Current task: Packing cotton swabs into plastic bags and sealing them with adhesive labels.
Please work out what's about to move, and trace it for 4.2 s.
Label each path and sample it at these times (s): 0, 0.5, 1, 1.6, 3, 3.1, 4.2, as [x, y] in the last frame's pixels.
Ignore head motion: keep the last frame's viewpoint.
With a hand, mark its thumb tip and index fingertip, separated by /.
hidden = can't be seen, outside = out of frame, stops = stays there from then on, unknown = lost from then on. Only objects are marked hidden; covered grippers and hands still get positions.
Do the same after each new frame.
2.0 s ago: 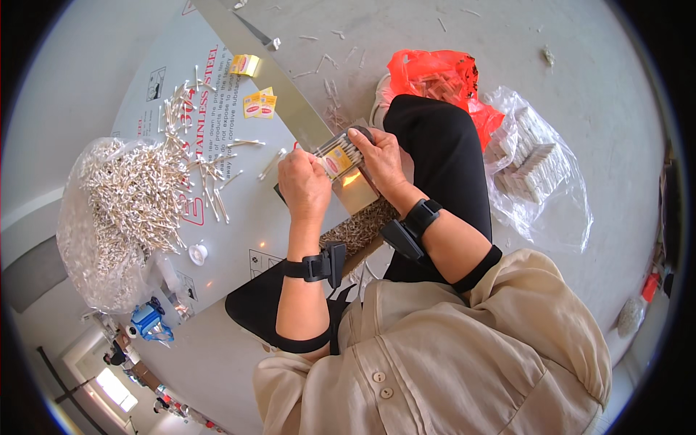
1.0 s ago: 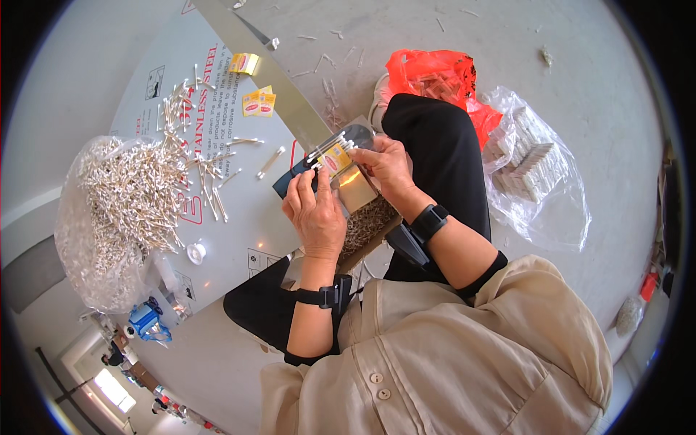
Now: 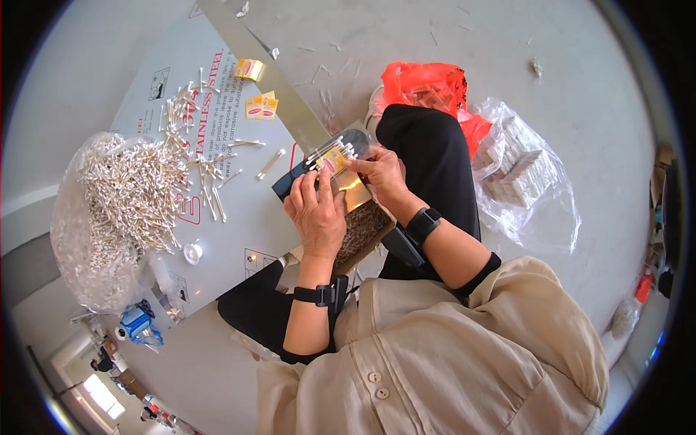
left hand: [338, 197]/[330, 167] [334, 198]/[327, 173] [340, 190]/[304, 166] [347, 186]/[307, 161] [355, 190]/[309, 165] unknown
right hand: [345, 163]/[350, 160] [346, 161]/[349, 158] [348, 152]/[352, 155] [344, 152]/[348, 152] [346, 151]/[348, 148] [347, 152]/[348, 149] [349, 137]/[349, 145]

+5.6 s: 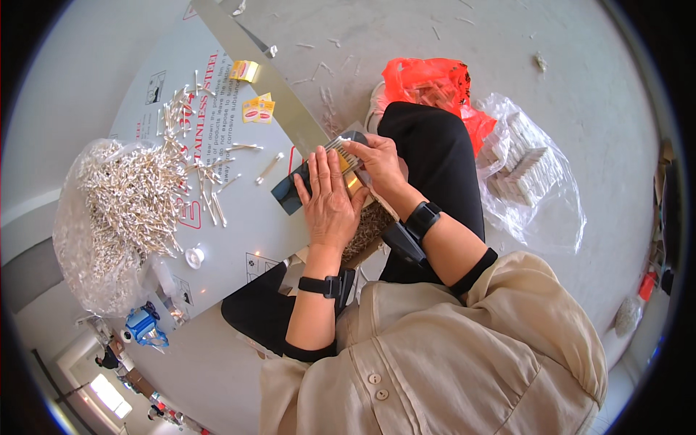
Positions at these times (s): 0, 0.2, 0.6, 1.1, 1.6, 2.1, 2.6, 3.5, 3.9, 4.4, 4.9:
right hand: [346, 142]/[345, 146] [347, 142]/[346, 146] [346, 138]/[347, 146] [348, 138]/[350, 142] [341, 143]/[342, 145] [347, 134]/[347, 144] [352, 143]/[351, 147] [350, 142]/[346, 147] [346, 140]/[346, 146] [350, 152]/[351, 155] [352, 152]/[354, 158]

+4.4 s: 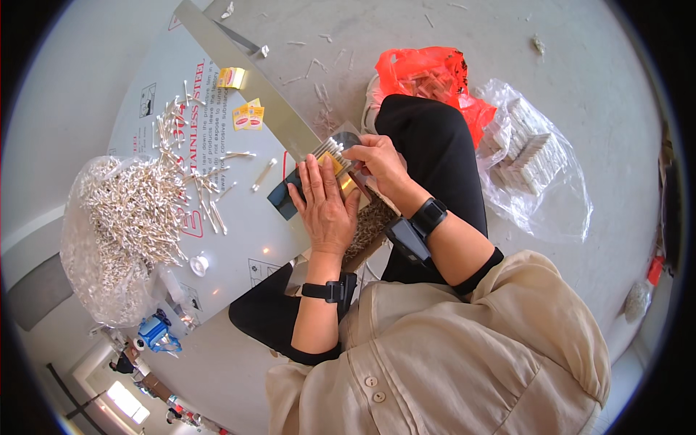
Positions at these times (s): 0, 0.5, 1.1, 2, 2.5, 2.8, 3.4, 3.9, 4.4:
left hand: [360, 188]/[324, 156] [360, 188]/[329, 155] [354, 185]/[326, 155] [338, 167]/[338, 158] [336, 167]/[338, 159] [335, 166]/[338, 159] [331, 169]/[339, 156] [323, 178]/[329, 163] [314, 193]/[309, 184]

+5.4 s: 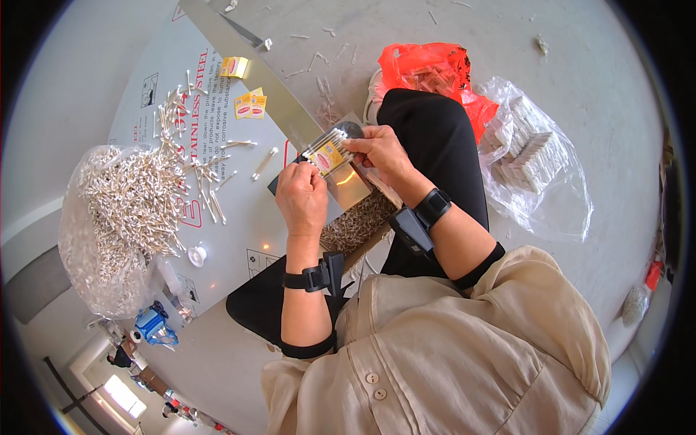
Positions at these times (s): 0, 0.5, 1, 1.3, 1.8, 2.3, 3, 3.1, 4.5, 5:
clear bag of cotton swabs with yellow label: [327, 154] [327, 155] [327, 155] [326, 156] [326, 155] [326, 156] [327, 153] [327, 154] [341, 148] [328, 154]
left hand: [313, 174]/[312, 177] [315, 177]/[312, 178] [311, 178]/[308, 175] [317, 176]/[313, 176] [310, 174]/[307, 175] [309, 174]/[307, 171] [340, 180]/[291, 163] [343, 179]/[293, 162] [367, 171]/[321, 139] [351, 178]/[298, 159]
right hand: [342, 143]/[346, 147] [342, 142]/[345, 147] [341, 143]/[345, 147] [341, 143]/[345, 147] [341, 143]/[345, 147] [341, 144]/[344, 147] [339, 126]/[344, 139] [339, 127]/[344, 140] [353, 120]/[346, 141] [346, 134]/[349, 145]

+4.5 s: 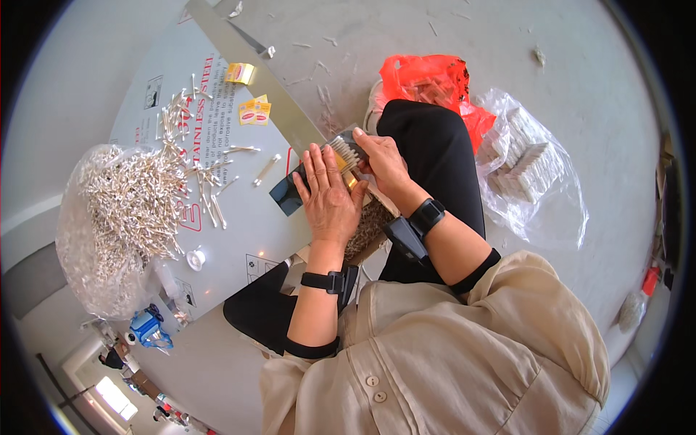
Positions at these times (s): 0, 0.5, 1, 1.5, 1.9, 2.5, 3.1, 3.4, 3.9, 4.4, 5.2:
pair of cotton swabs: [266, 170] [266, 170] [266, 170] [266, 170] [266, 170] [266, 170] [266, 170] [269, 168] [269, 202] [271, 236] [267, 234]
small bunch of cotton swabs: [217, 211] [217, 211] [217, 211] [217, 211] [217, 211] [217, 211] [217, 211] [217, 211] [217, 210] [247, 204] [241, 194]
left hand: [367, 180]/[323, 147] [351, 187]/[300, 167] [352, 183]/[300, 164] unknown
right hand: [354, 129]/[347, 150] [348, 143]/[350, 154] [357, 126]/[348, 143] [349, 132]/[346, 146] [344, 135]/[344, 148] [345, 129]/[346, 140] [346, 158]/[347, 156] [298, 152]/[294, 141] [287, 211]/[291, 210] [300, 217]/[295, 216] [302, 219]/[297, 217]

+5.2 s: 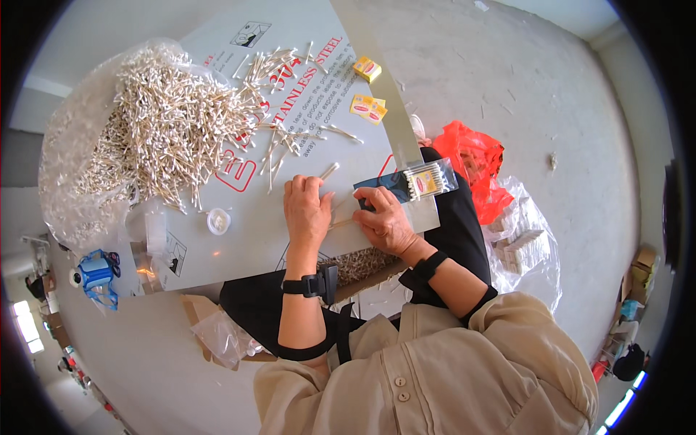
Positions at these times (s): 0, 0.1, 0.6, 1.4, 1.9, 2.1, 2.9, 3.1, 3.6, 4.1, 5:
small bunch of cotton swabs: [328, 172] [328, 171] [344, 196] stops
white-tipped cotton swabs: [345, 134] [345, 134] [345, 134] [392, 123] [361, 164] [345, 186] stops
single cotton swab: hidden hidden hidden hidden hidden hidden [311, 181] [322, 192] [340, 193] stops
single cotton swab: hidden hidden hidden hidden hidden hidden [296, 180] [296, 182] [295, 182] [330, 191] [330, 191]
left hand: [329, 196]/[323, 186] [328, 195]/[321, 184] [334, 183]/[332, 176] [381, 134]/[383, 131] [368, 144]/[371, 143] [309, 178]/[305, 176] [297, 198]/[293, 199] [303, 208]/[299, 208] [290, 197]/[285, 195] [275, 169]/[272, 163] [301, 165]/[305, 164]

